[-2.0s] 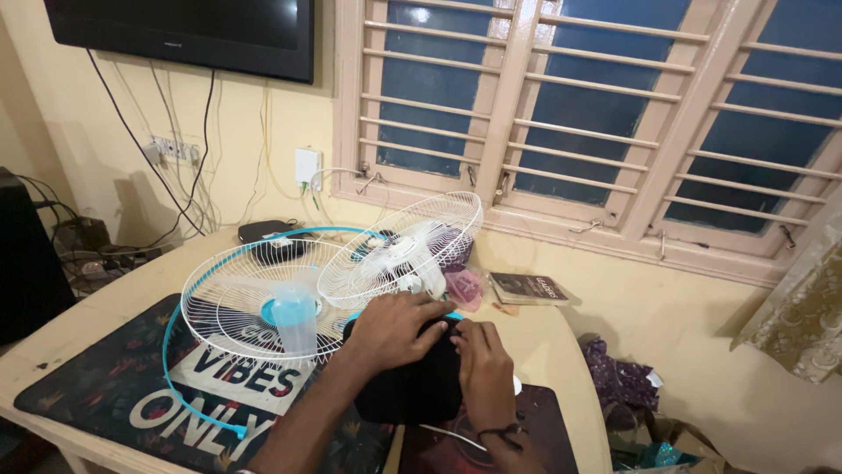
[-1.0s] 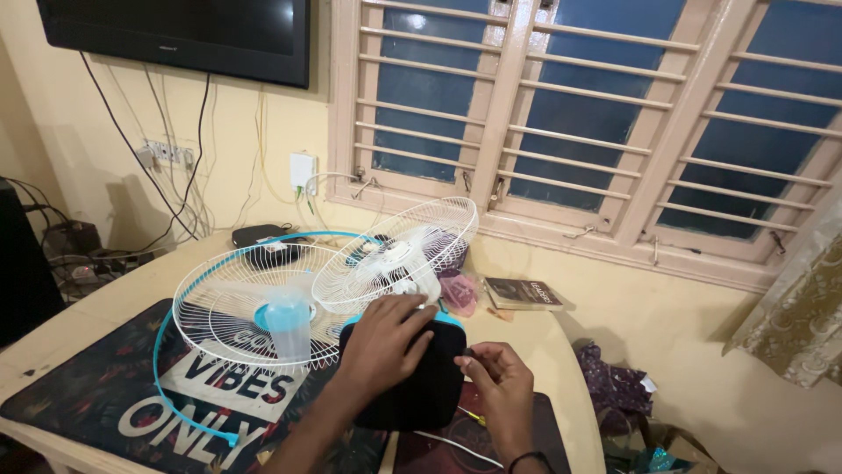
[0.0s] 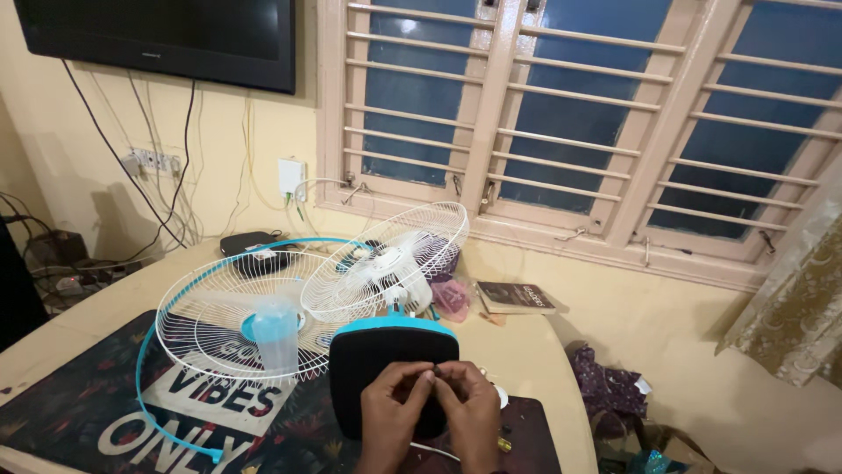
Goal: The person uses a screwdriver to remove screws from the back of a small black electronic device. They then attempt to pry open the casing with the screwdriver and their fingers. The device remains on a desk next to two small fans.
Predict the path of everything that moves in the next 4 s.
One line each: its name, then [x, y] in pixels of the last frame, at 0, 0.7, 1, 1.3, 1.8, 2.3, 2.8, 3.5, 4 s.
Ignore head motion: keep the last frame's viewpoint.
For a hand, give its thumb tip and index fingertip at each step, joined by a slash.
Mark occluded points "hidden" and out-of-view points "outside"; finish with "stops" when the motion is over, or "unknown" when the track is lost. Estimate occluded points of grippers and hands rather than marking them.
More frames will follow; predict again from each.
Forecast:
small black rubber foot: [434, 371] [427, 374] [429, 374] [429, 374] [443, 373] [448, 375] [450, 378] [484, 404] [523, 416]
small silver screw: hidden hidden hidden hidden [429, 375] [433, 377] [433, 377] [435, 401] [451, 415]
left hand: [428, 376]/[428, 368] [420, 380]/[416, 370] [421, 381]/[416, 367] [422, 383]/[415, 364] [425, 381]/[420, 368] [429, 380]/[425, 369] [429, 380]/[426, 368] [431, 406]/[428, 394] [448, 420]/[445, 406]
right hand: [433, 378]/[435, 372] [435, 383]/[434, 375] [437, 380]/[434, 375] [433, 382]/[433, 375] [443, 380]/[445, 374] [450, 379]/[450, 379] [451, 382]/[452, 383] [489, 406]/[486, 401] [524, 418]/[527, 418]

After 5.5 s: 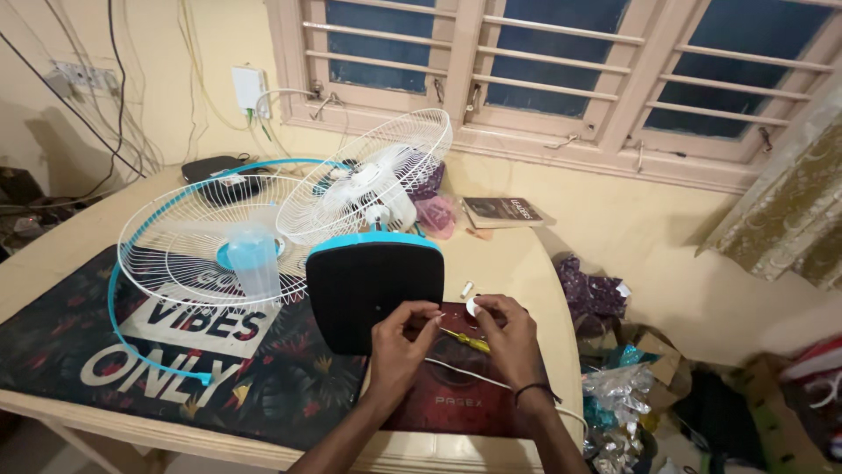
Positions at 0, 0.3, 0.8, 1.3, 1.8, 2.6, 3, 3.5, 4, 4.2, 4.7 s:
small silver screw: [442, 313] [444, 317] [441, 320] [439, 325] [457, 318] [510, 344] [504, 349] hidden hidden hidden hidden
left hand: [438, 320]/[435, 309] [436, 320]/[433, 308] [437, 322]/[432, 307] [434, 326]/[431, 312] [425, 327]/[423, 316] [411, 333]/[411, 324] [409, 336]/[408, 327] [395, 338]/[397, 325] [376, 331]/[371, 317] [362, 329]/[353, 317] [320, 310]/[312, 304]
right hand: [477, 310]/[476, 304] [459, 323]/[459, 312] [445, 334]/[443, 326] [443, 329]/[443, 326] [467, 332]/[462, 322] [514, 346]/[518, 342] [507, 350]/[511, 342] [514, 348]/[516, 340] [482, 324]/[482, 317] [453, 315]/[456, 305] [441, 316]/[452, 308]

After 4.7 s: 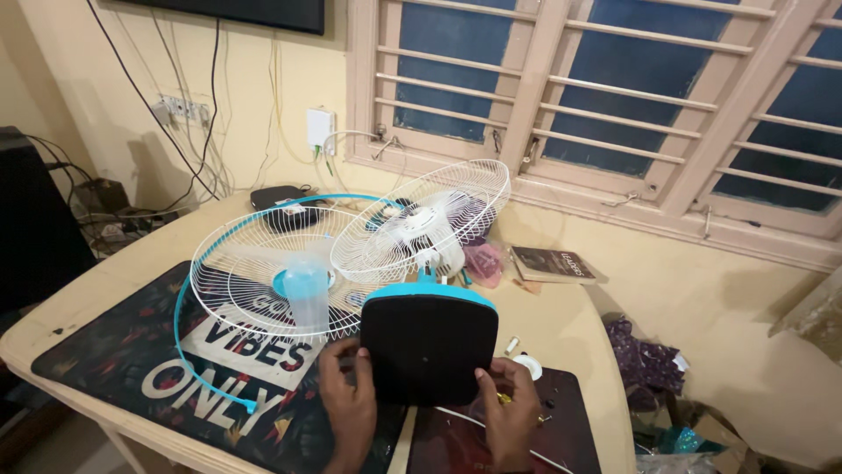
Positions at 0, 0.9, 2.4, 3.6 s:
black fan base cover plate: [428, 350] [426, 349] [427, 354] [450, 376]
left hand: [362, 351]/[355, 344] [394, 350]/[360, 350] [399, 356]/[360, 355] [371, 364]/[377, 361]
right hand: [482, 371]/[494, 364] [467, 368]/[487, 368] [465, 373]/[491, 369] [498, 397]/[506, 387]

